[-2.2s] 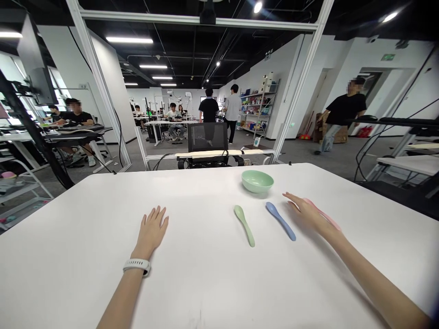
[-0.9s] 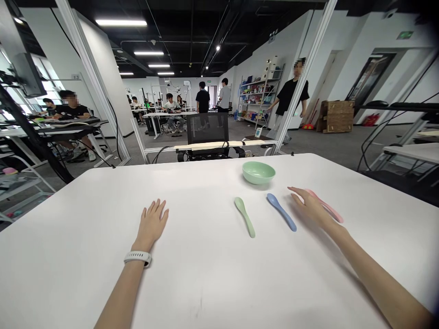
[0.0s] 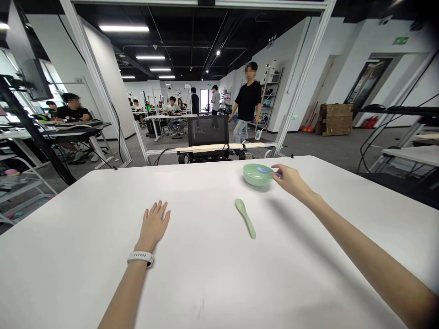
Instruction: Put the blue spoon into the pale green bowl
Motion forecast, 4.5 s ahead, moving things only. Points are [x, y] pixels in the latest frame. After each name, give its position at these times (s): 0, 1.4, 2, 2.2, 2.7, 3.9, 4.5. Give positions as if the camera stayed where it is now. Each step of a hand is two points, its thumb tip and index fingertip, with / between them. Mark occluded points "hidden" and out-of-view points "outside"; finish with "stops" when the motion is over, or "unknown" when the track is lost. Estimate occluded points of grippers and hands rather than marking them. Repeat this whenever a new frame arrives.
blue spoon: [270, 172] [264, 178] [260, 176] [265, 169] [284, 208] [282, 212] [282, 212]
pink spoon: [325, 206] [325, 206] [325, 206] [325, 206] [325, 206] [273, 201] [282, 195]
right hand: [272, 173]/[269, 169] [284, 201]/[277, 197] [258, 178]/[260, 178] [264, 172]/[266, 175] [284, 209]/[285, 213] [270, 205]/[273, 206] [281, 199]/[285, 202]

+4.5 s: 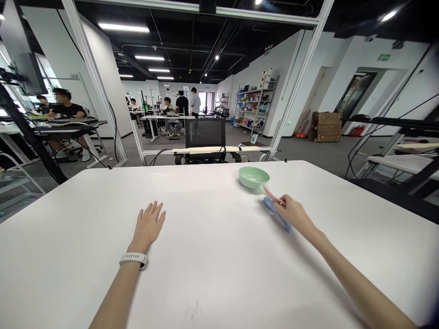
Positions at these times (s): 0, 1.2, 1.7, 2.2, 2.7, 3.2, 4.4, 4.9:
pale green spoon: [241, 220] [241, 220] [241, 220] [241, 220] [241, 220] [241, 220] [308, 208] [309, 207]
pink spoon: [275, 198] [278, 201] [240, 216] [241, 215] [240, 215] [240, 215] [241, 220] [241, 220]
right hand: [274, 202]/[278, 205] [278, 203]/[282, 206] [241, 218]/[245, 220] [241, 218]/[243, 222] [239, 218]/[243, 222] [237, 217]/[243, 222] [310, 207]/[310, 213] [314, 207]/[314, 208]

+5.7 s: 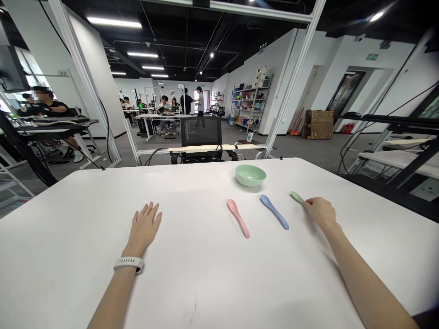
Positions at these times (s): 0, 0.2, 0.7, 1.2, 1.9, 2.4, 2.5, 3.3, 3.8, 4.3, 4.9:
blue spoon: [274, 211] [274, 211] [274, 211] [274, 211] [274, 211] [274, 211] [274, 211] [275, 177] [253, 176] [256, 179] [256, 179]
right hand: [306, 202]/[303, 204] [307, 203]/[303, 205] [307, 202]/[304, 204] [296, 195]/[293, 194] [274, 200]/[268, 198] [275, 200]/[269, 198] [277, 198]/[271, 197] [268, 177]/[271, 180] [256, 175]/[255, 177] [271, 177]/[267, 174] [272, 206]/[265, 202]

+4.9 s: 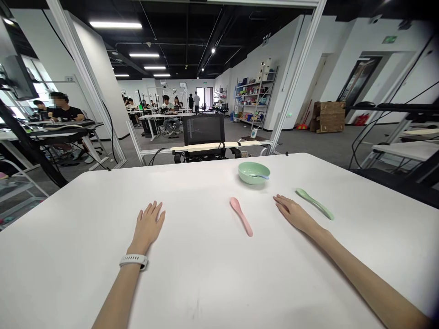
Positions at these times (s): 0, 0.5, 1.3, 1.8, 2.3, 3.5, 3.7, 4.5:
blue spoon: [260, 176] [259, 176] [275, 161] [316, 199] [283, 205] [291, 198] [305, 195] [307, 199]
pale green spoon: [315, 203] [315, 203] [315, 203] [311, 202] [281, 209] stops
right hand: [276, 203]/[269, 199] [268, 173]/[264, 173] [275, 165]/[273, 161] [309, 201]/[314, 205] [278, 208]/[287, 213] [284, 198]/[291, 201] [300, 193]/[306, 200] [306, 200]/[309, 201]

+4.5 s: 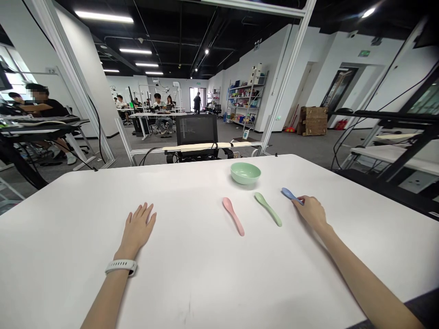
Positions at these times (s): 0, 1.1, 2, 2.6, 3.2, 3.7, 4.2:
blue spoon: [295, 198] [296, 200] [301, 206] [301, 206] [294, 199] [297, 192] [257, 173]
right hand: [294, 199]/[297, 200] [293, 199]/[297, 201] [274, 194]/[269, 190] [270, 196]/[263, 194] [294, 194]/[300, 195] [296, 192]/[295, 196] [261, 171]/[262, 173]

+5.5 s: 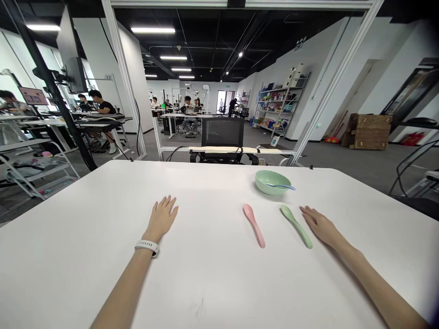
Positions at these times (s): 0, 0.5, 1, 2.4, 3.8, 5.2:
blue spoon: [281, 186] [281, 186] [281, 186] [333, 223] [332, 221] [334, 224]
pink spoon: [254, 225] [254, 225] [254, 225] [254, 225] [254, 225] [298, 220]
right hand: [304, 214]/[298, 209] [304, 214]/[298, 210] [292, 180]/[288, 179] [334, 221]/[331, 222] [335, 218]/[332, 219] [292, 220]/[299, 225]

